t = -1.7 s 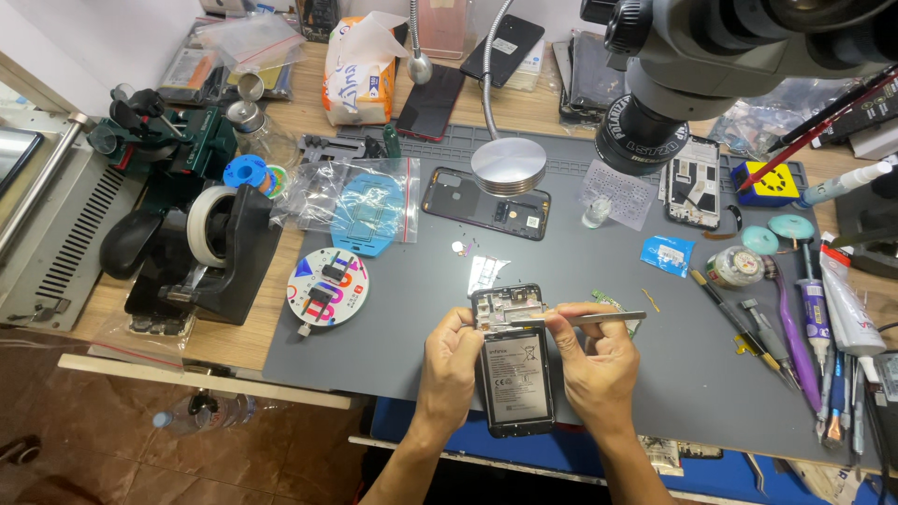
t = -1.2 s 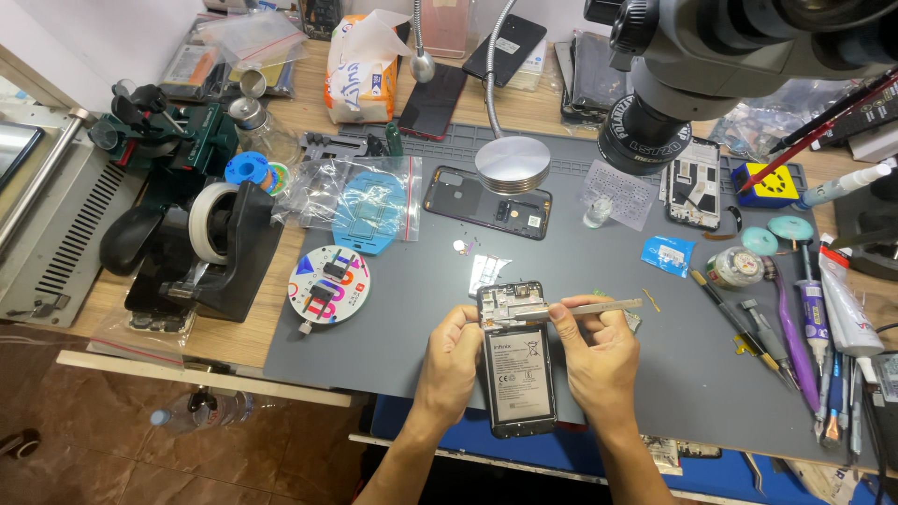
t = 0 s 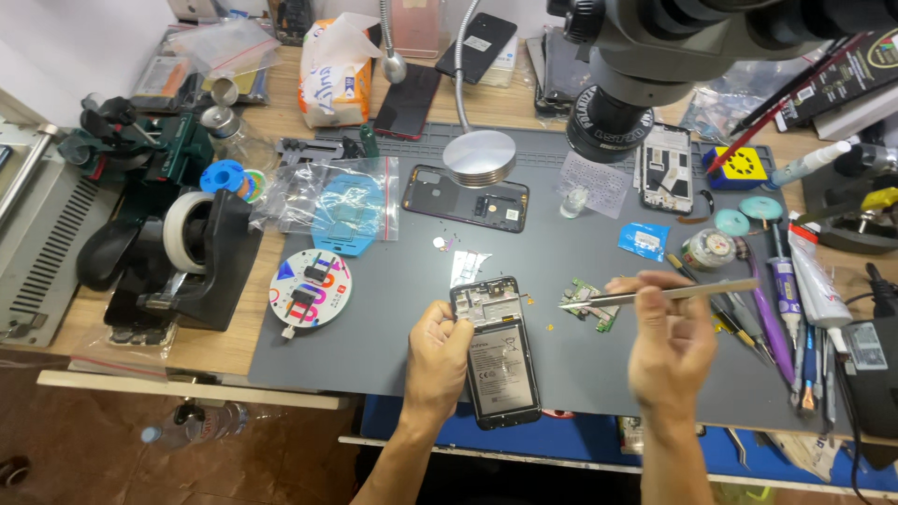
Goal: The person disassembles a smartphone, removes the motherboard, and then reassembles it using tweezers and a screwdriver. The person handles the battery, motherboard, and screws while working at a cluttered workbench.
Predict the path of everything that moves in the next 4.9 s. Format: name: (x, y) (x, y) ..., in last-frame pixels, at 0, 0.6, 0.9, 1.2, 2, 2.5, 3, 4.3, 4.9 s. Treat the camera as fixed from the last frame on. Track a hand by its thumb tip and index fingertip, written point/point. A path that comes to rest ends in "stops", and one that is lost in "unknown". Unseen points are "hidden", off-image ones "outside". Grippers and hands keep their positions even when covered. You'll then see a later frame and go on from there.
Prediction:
metal tweezers: (659, 295) (700, 320) stops
green phone motherboard: (589, 304) (589, 304) (598, 300) (616, 284) (538, 284) (522, 296) (522, 297) (510, 299) (507, 302)
left hand: (469, 321)/(466, 325) (468, 320)/(467, 323) (470, 319)/(470, 322) (470, 319)/(471, 322) (488, 322)/(495, 316) (490, 322)/(498, 316) (489, 321)/(499, 313) (476, 320)/(497, 314) (490, 323)/(497, 317)
right hand: (650, 288)/(644, 278) (639, 322)/(644, 303) (602, 331)/(612, 314) (639, 290)/(632, 296) (568, 269)/(561, 283) (545, 273)/(540, 286) (548, 274)/(546, 291) (542, 287)/(535, 292) (531, 288)/(532, 277)

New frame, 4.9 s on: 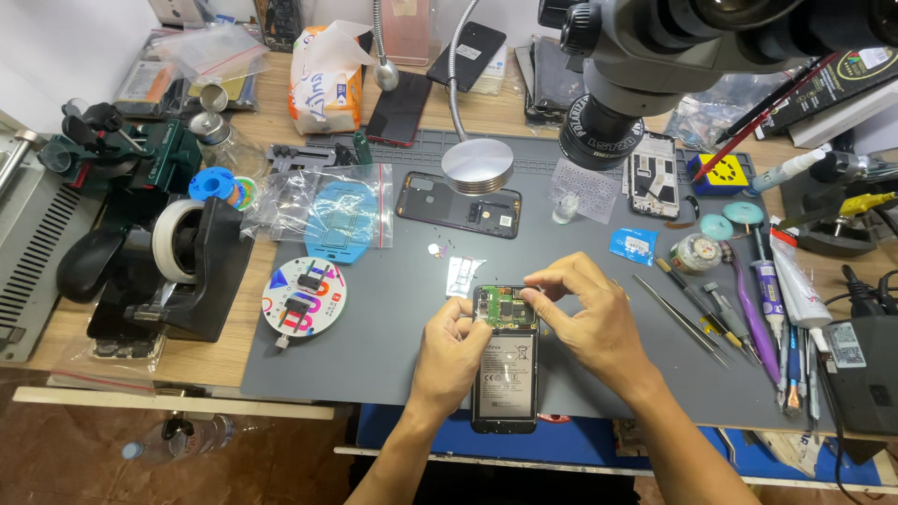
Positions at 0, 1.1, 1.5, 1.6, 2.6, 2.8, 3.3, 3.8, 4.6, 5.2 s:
green phone motherboard: (507, 307) (506, 299) (531, 283) (533, 283) (543, 291) (562, 288) (566, 287) (554, 289) (505, 305) (503, 310)
left hand: (485, 329)/(492, 322) (466, 324)/(485, 321) (483, 330)/(488, 322) (482, 329)/(488, 321) (478, 329)/(493, 321) (480, 327)/(494, 314) (479, 331)/(481, 320) (474, 331)/(475, 321) (475, 348)/(494, 303) (477, 348)/(496, 306)
right hand: (527, 293)/(528, 282) (538, 288)/(541, 283) (562, 276)/(569, 272) (563, 277)/(570, 273) (575, 284)/(581, 280) (591, 284)/(597, 280) (598, 284)/(606, 280) (583, 286)/(592, 279) (529, 292)/(532, 282) (524, 297)/(527, 287)

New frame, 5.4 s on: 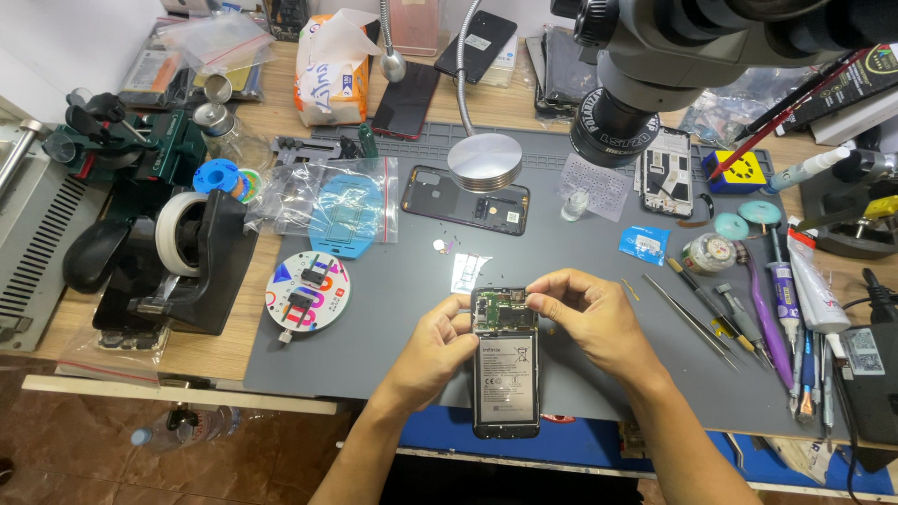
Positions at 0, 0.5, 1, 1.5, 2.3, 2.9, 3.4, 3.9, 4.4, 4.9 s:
opened smartphone with exposed battery: (505, 363) (505, 365) (505, 365) (510, 367) (508, 344) (527, 345) (538, 342) (540, 346) (541, 344) (545, 340)
green phone motherboard: (507, 310) (505, 312) (505, 313) (511, 316) (500, 289) (524, 292) (538, 291) (539, 294) (540, 290) (544, 286)
left hand: (481, 347)/(501, 304) (487, 329)/(500, 303) (488, 321)/(500, 306) (495, 325)/(509, 310) (479, 300)/(489, 284) (504, 305)/(514, 285) (494, 302)/(498, 289) (502, 305)/(502, 302) (495, 297)/(494, 297) (449, 272)/(455, 266)
right hand: (527, 298)/(531, 288) (525, 301)/(529, 290) (527, 306)/(524, 284) (519, 301)/(510, 291) (524, 324)/(527, 277) (520, 300)/(529, 298) (534, 303)/(551, 301) (534, 304)/(550, 300) (537, 301)/(550, 298) (547, 293)/(552, 290)

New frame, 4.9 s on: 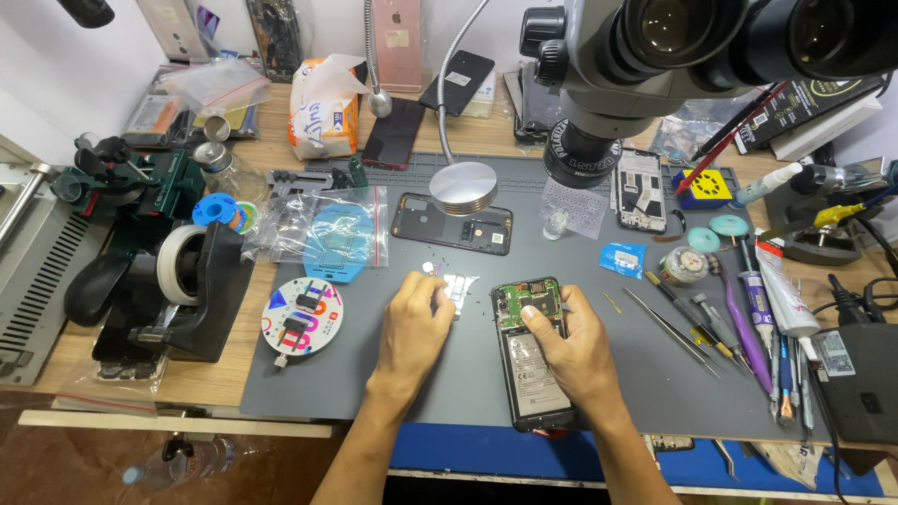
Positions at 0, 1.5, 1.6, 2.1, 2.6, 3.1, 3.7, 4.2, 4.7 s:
opened smartphone with exposed battery: (532, 355) (518, 365) (519, 361) (508, 344) (511, 344) (510, 344) (509, 342) (507, 340) (497, 339)
green phone motherboard: (529, 303) (507, 323) (510, 315) (510, 299) (513, 300) (509, 297) (511, 295) (507, 292) (495, 287)
left hand: (439, 293)/(444, 288) (497, 302)/(517, 307) (487, 295)/(509, 284) (491, 309)/(505, 285) (497, 313)/(513, 284) (494, 308)/(510, 283) (499, 298)/(512, 268) (484, 303)/(510, 276) (479, 306)/(484, 291)
right hand: (532, 309)/(537, 307) (519, 318)/(518, 322) (526, 313)/(528, 309) (540, 286)/(528, 263) (527, 288)/(517, 285) (519, 282)/(517, 286) (505, 274)/(502, 276) (502, 275)/(495, 266) (515, 279)/(507, 251)

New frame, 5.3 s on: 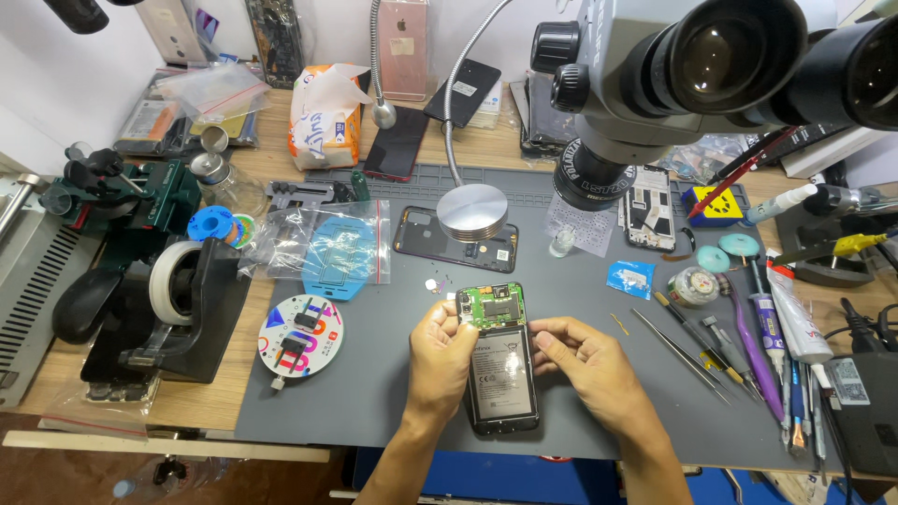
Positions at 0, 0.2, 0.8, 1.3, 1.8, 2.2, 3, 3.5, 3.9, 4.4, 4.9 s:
green phone motherboard: (494, 306) (490, 305) (492, 307) (492, 307) (491, 307) (494, 308) (493, 310) (493, 309) (490, 310) (499, 325) (498, 327)
left hand: (476, 322)/(483, 312) (474, 324)/(482, 306) (473, 326)/(481, 312) (475, 327)/(482, 312) (472, 327)/(483, 311) (473, 330)/(486, 312) (472, 333)/(485, 314) (473, 331)/(486, 310) (470, 331)/(482, 308) (475, 348)/(483, 319) (477, 353)/(481, 322)
right hand: (539, 340)/(525, 331) (534, 343)/(529, 334) (511, 320)/(505, 298) (511, 322)/(506, 295) (510, 322)/(512, 288) (516, 320)/(504, 296) (514, 323)/(506, 301) (514, 324)/(508, 303) (507, 325)/(502, 301) (493, 353)/(510, 290) (492, 354)/(505, 293)

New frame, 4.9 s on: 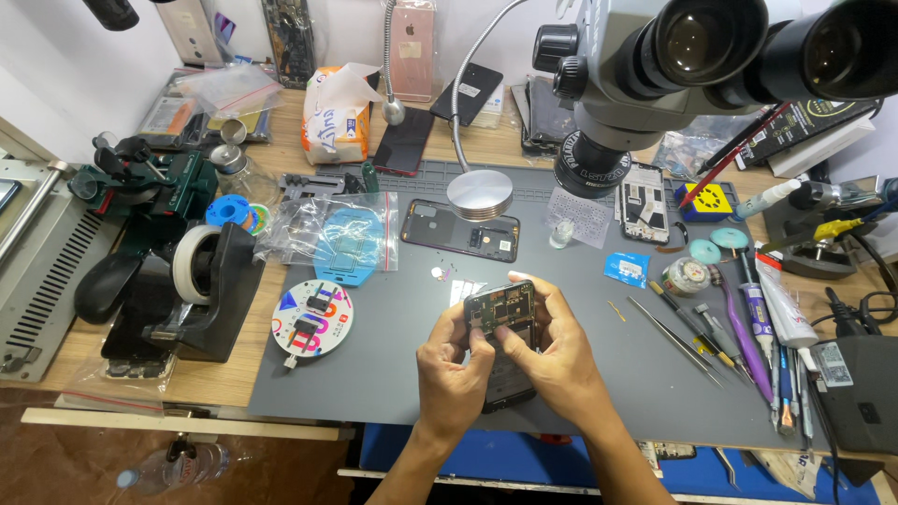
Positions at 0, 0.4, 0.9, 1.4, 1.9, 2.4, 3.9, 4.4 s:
opened smartphone with exposed battery: (502, 346) (502, 347) (502, 348) (506, 348) (503, 347) (504, 347) (496, 326) (496, 325)
green phone motherboard: (504, 306) (503, 307) (503, 308) (507, 306) (503, 307) (504, 307) (497, 288) (491, 287)
left hand: (484, 330)/(487, 302) (483, 331)/(488, 302) (485, 333)/(490, 303) (486, 332)/(490, 298) (484, 328)/(492, 299) (485, 330)/(492, 297) (482, 316)/(482, 279) (478, 311)/(478, 280)
right hand: (497, 331)/(510, 276) (498, 329)/(508, 278) (498, 330)/(508, 278) (499, 326)/(506, 275) (499, 332)/(508, 271) (498, 329)/(509, 272) (495, 305)/(507, 250) (495, 308)/(510, 252)

